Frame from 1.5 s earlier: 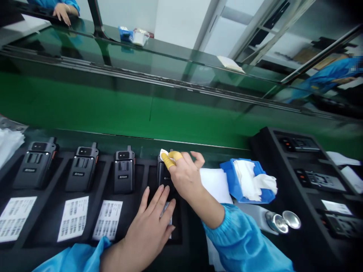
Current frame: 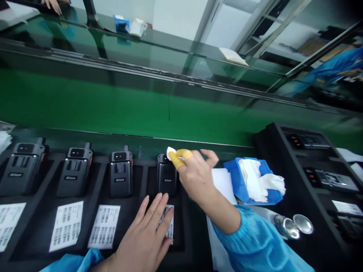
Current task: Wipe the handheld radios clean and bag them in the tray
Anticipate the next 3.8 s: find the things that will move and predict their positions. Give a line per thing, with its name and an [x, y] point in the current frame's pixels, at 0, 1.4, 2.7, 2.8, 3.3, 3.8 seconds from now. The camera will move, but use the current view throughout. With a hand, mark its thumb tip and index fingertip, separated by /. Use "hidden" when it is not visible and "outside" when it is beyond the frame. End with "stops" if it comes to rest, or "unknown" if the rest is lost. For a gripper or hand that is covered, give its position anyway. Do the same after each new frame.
small white cleaning wipe: [170, 152] [167, 154] [173, 157] [179, 161] [332, 232] hidden
right hand: [181, 161]/[175, 165] [177, 161]/[174, 166] [183, 167]/[178, 176] [195, 174]/[187, 181] [360, 265]/[335, 254] unknown

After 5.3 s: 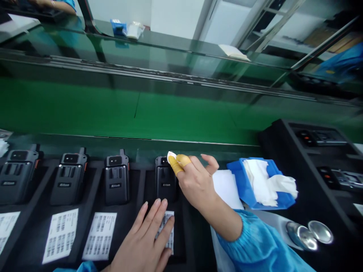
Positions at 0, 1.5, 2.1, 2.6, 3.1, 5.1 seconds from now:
small white cleaning wipe: [171, 156] [185, 185] [328, 236] [196, 193] [168, 184] hidden
left hand: [165, 241]/[174, 218] [174, 246]/[175, 219] [172, 237]/[175, 213] [171, 251]/[172, 222] [171, 250]/[173, 221] [128, 253]/[130, 216]
right hand: [183, 166]/[179, 176] [199, 201]/[192, 208] outside/[336, 268] [217, 217]/[208, 221] [180, 199]/[175, 207] unknown

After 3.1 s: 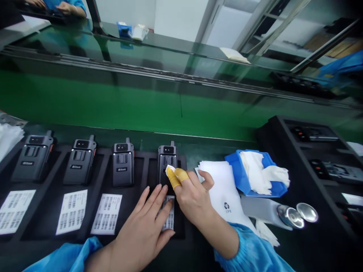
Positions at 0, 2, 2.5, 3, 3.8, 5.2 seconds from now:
small white cleaning wipe: [170, 169] hidden [122, 152] [118, 151] [119, 151] [118, 146]
left hand: [171, 227]/[173, 202] [133, 225]/[134, 195] [130, 233]/[129, 200] [123, 222]/[126, 200] stops

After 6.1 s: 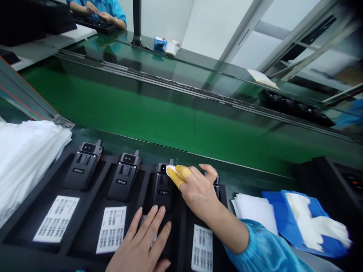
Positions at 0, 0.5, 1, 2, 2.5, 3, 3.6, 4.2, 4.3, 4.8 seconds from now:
small white cleaning wipe: [170, 169] [162, 162] [175, 168] [163, 167] [179, 184] [170, 192] [161, 189] [201, 243] [199, 263] outside
left hand: [164, 249]/[170, 224] [165, 248]/[170, 224] [165, 249]/[171, 224] [166, 250]/[170, 225] [166, 251]/[171, 225] [172, 256]/[170, 225] [166, 254]/[170, 225] [163, 252]/[171, 234] [166, 262]/[174, 246] outside
right hand: [180, 177]/[174, 180] [173, 171]/[168, 176] [188, 180]/[179, 185] [174, 176]/[171, 182] [192, 196]/[180, 193] [178, 204]/[170, 207] [171, 204]/[164, 204] [208, 252]/[199, 238] outside/[199, 249] outside/[177, 271]

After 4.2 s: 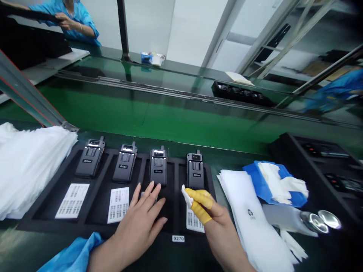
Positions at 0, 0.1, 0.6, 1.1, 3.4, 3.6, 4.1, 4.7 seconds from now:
small white cleaning wipe: [187, 196] [184, 205] [169, 220] [164, 226] [246, 176] [180, 157] [160, 153] [158, 154]
left hand: [161, 214]/[167, 201] [162, 214]/[168, 205] [165, 217]/[161, 221] [162, 231]/[156, 242] [157, 216]/[171, 202] [164, 219]/[170, 195] [159, 215]/[165, 195] [161, 213]/[164, 195]
right hand: [192, 201]/[185, 194] [190, 209]/[186, 200] [172, 224]/[170, 216] [172, 230]/[169, 223] [253, 186]/[251, 184] [190, 162]/[181, 162] [167, 158]/[166, 165] [168, 159]/[164, 166]

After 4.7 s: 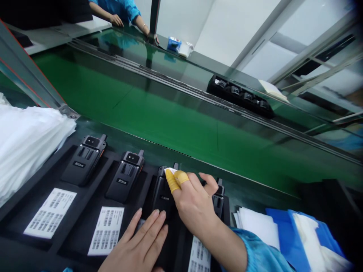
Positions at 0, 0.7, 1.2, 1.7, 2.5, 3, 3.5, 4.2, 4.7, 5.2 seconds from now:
small white cleaning wipe: [170, 172] [184, 174] [153, 188] [121, 182] [132, 184] [137, 181] [130, 157] [132, 159] [144, 159] [133, 163]
left hand: [158, 256]/[167, 230] [157, 255]/[168, 229] [131, 268]/[145, 238] [115, 242]/[122, 214] [115, 240]/[123, 214] [117, 240]/[124, 211] [122, 244]/[126, 211] [121, 241]/[126, 211] stops
right hand: [182, 184]/[174, 191] [197, 188]/[187, 195] [167, 199]/[158, 202] [127, 197]/[125, 200] [140, 201]/[136, 208] [144, 193]/[139, 197] [139, 167]/[136, 173] [137, 172]/[135, 179] [154, 169]/[149, 178] [140, 171]/[140, 178]

